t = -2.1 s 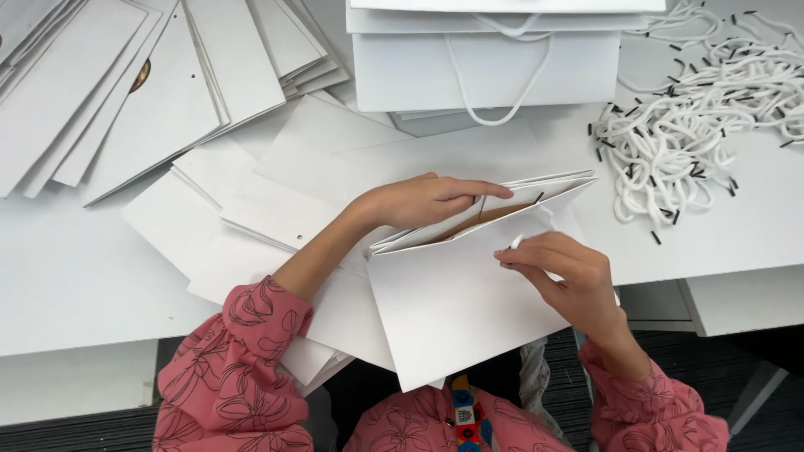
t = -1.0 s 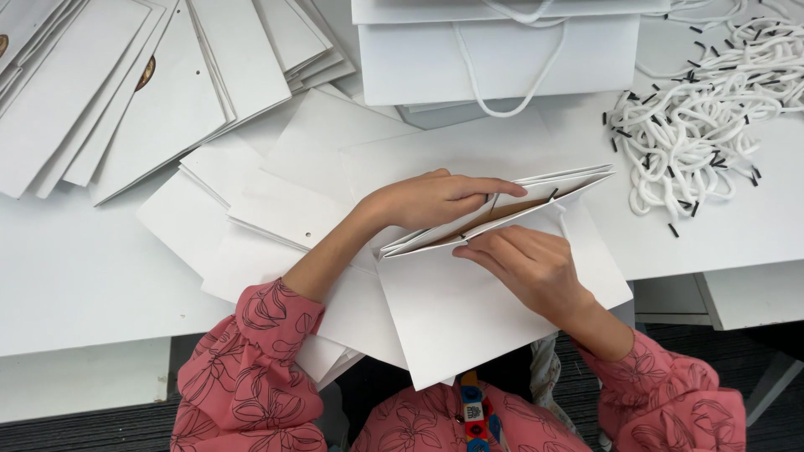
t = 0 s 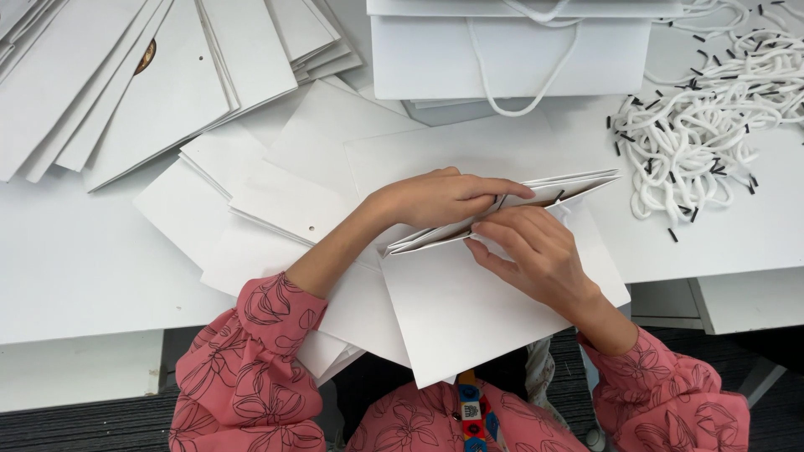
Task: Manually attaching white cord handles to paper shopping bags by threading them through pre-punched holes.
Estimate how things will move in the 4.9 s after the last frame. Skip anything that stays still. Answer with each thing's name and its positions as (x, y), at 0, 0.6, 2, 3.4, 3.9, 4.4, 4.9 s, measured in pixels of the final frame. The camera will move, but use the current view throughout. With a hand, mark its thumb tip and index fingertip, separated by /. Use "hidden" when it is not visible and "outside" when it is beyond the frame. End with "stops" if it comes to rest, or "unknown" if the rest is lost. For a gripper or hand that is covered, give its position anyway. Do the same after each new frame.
white paper bag with round logo: (481, 251) (491, 254) (489, 218) (485, 239) (487, 244) (488, 239) (487, 238)
white cord with black tips: (553, 220) (571, 247) (563, 246) (525, 261) (553, 259) (543, 257) (555, 257)
white cord with black tips: hidden hidden hidden (627, 198) (628, 190) (640, 182) (642, 183)
left hand: (491, 200)/(526, 193) (497, 222)/(535, 211) (493, 266)/(498, 224) (500, 227)/(502, 206) (522, 198)/(532, 192) (525, 194)/(545, 177) (523, 200)/(550, 183)
right hand: (472, 239)/(481, 227) (488, 269)/(477, 253) (668, 216)/(678, 172) (567, 260)/(561, 250) (593, 208)/(601, 207) (570, 231)/(567, 219) (589, 225)/(581, 217)

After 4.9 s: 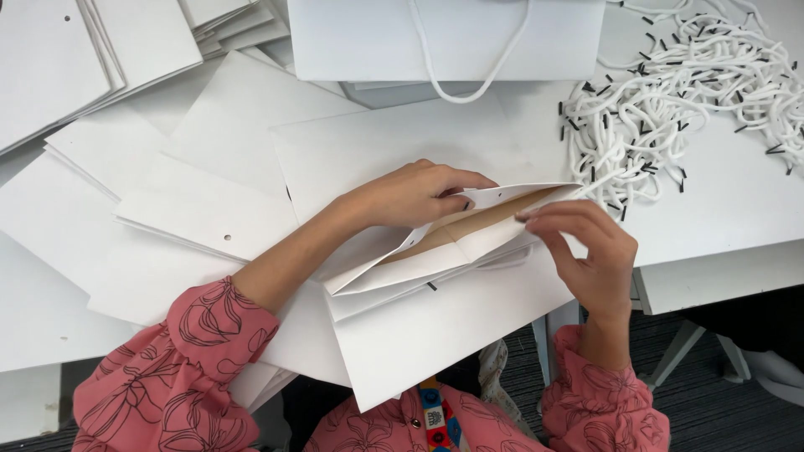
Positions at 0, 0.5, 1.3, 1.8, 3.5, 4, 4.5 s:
white cord with black tips: (584, 191) (583, 196) (560, 204) (542, 198) (556, 231) (622, 179) (583, 185)
left hand: (467, 205)/(494, 186) (466, 206)/(489, 190) (458, 231)/(495, 221) (464, 222)/(490, 213) (418, 275)/(437, 232) (365, 300)/(371, 275) (375, 317)/(391, 275)
right hand: (532, 233)/(524, 227) (512, 211)/(524, 210) (526, 204)/(532, 186) (510, 196)/(508, 176) (568, 241)/(571, 221) (708, 147)/(699, 141) unknown

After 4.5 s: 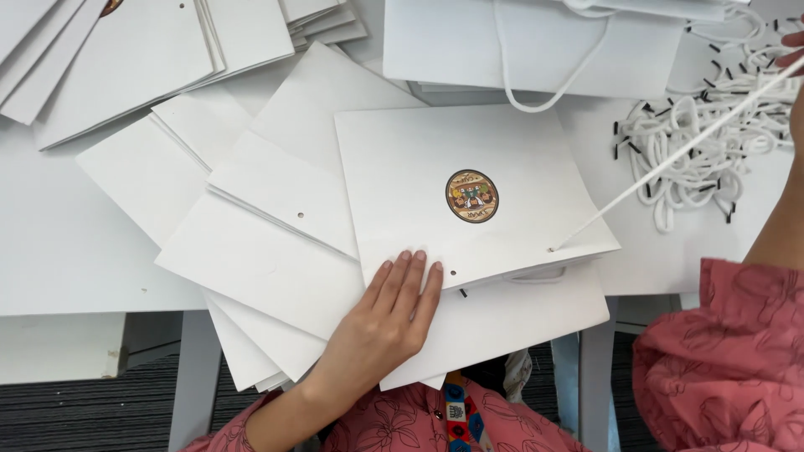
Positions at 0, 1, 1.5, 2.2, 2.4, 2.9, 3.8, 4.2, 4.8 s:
white paper bag with round logo: (475, 245) (477, 241) (484, 243) (475, 240) (476, 235) (475, 236) (489, 241) (590, 44) outside
white cord with black tips: (534, 280) (534, 280) hidden hidden hidden hidden (515, 311) (758, 206) (581, 60)
white cord with black tips: (623, 205) (506, 205) (518, 205) (514, 183) (506, 186) (530, 266) (524, 325) (685, 214) (583, 72)
left hand: (410, 303)/(431, 264) (429, 291)/(444, 254) (424, 230)/(437, 223) (422, 240)/(433, 231) (432, 273)/(436, 252) (434, 293)/(439, 256) (456, 349)/(480, 292) (488, 221)/(613, 130) outside

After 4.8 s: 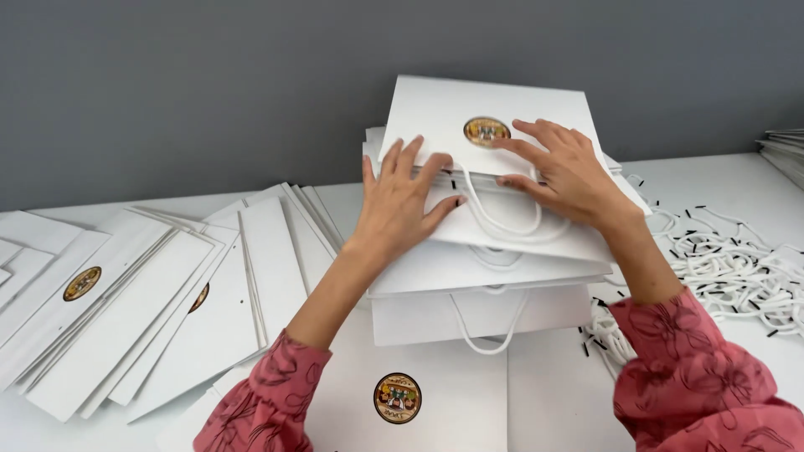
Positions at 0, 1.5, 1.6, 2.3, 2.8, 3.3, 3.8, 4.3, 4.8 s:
white paper bag with round logo: (500, 173) (531, 163) stops
white paper bag with round logo: (408, 408) (405, 365) (419, 369) (457, 366) stops
white cord with black tips: (509, 231) (528, 174) (528, 174) hidden hidden hidden hidden hidden hidden
white cord with black tips: (509, 240) (536, 183) (536, 183) hidden hidden hidden hidden hidden hidden
white cord with black tips: hidden hidden hidden hidden (603, 284) (577, 303) (573, 281) (560, 296) (568, 304)
left hand: (464, 203)/(440, 165) (329, 397)/(294, 360) (349, 425)/(307, 378) (455, 403)/(453, 342) (460, 392)/(453, 353) (472, 389)/(454, 342) (483, 395)/(491, 355) (491, 398)/(499, 350) (445, 423)/(485, 382)
right hand: (503, 183)/(499, 146) (482, 334)/(489, 302) (494, 334)/(504, 298) (559, 327)/(544, 301) (607, 298)/(601, 287) (573, 346)/(557, 333) (579, 299)/(557, 272) (576, 326)/(553, 300) (585, 333)/(578, 315)

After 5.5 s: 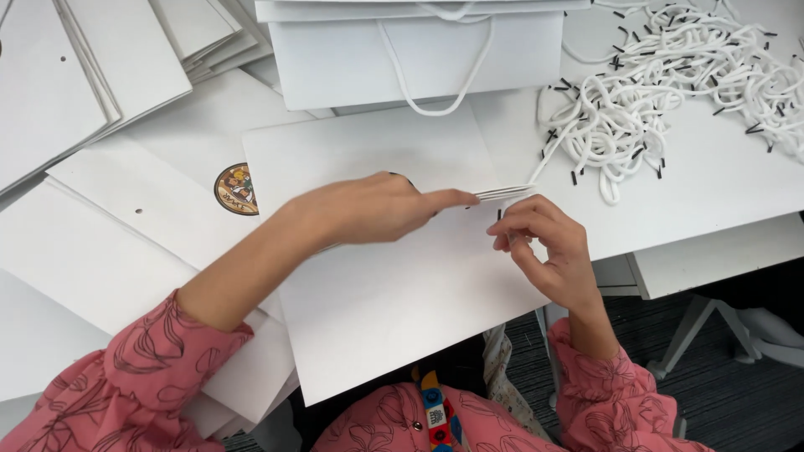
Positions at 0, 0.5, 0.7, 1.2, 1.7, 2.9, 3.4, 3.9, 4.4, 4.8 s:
white paper bag with round logo: (404, 245) (403, 235) (403, 234) (403, 233) (413, 230) (418, 229) (413, 227) (410, 230) (395, 234) (397, 232)
white cord with black tips: (546, 159) (539, 149) (539, 147) (539, 148) (560, 155) (537, 149) (530, 146) (547, 148) (523, 157) (590, 125)
left hand: (425, 216)/(474, 197) (425, 184)/(466, 167) (425, 183)/(464, 167) (425, 181)/(464, 165) (432, 180)/(468, 162) (427, 212)/(472, 185) (421, 207)/(476, 183) (424, 188)/(465, 165) (404, 156)/(444, 145) (404, 157)/(443, 153)
right hand: (513, 238)/(496, 231) (475, 200)/(474, 186) (467, 204)/(471, 191) (467, 200)/(469, 193) (476, 194)/(476, 185) (481, 228)/(476, 219) (476, 226)/(479, 217) (518, 186)/(525, 162) (542, 152)/(541, 144) (697, 77)/(702, 69)

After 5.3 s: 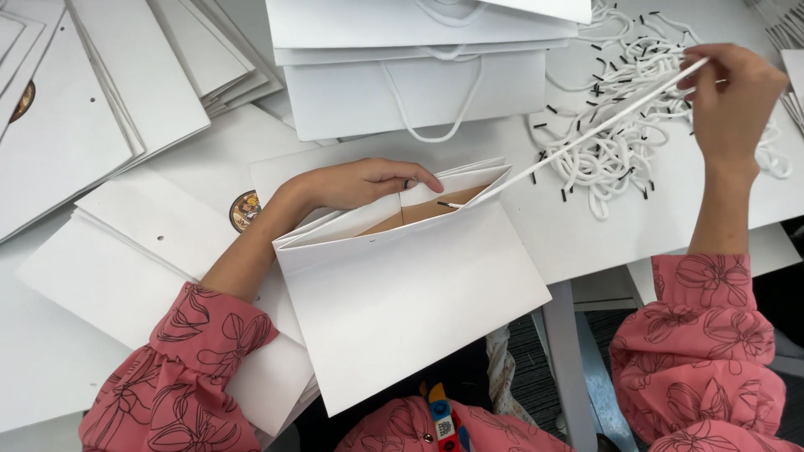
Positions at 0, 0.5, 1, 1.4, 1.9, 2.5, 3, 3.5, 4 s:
white cord with black tips: (584, 136) (456, 269) (383, 280) (355, 289) (400, 293) (375, 298) (372, 292) (413, 262) (413, 262)
left hand: (409, 184)/(439, 190) (414, 188)/(444, 192) (416, 188)/(447, 191) (418, 188)/(452, 191) (420, 192)/(453, 193) (426, 201)/(459, 199) (427, 201)/(460, 202) (427, 286)/(438, 241) (399, 289)/(398, 250)
right hand: (706, 66)/(686, 61) (469, 243)/(448, 231) (401, 267)/(386, 259) (391, 254)/(380, 250) (413, 266)/(398, 237) (398, 263)/(394, 257) (406, 270)/(403, 257) (485, 259)/(480, 247) (535, 170)/(551, 129)

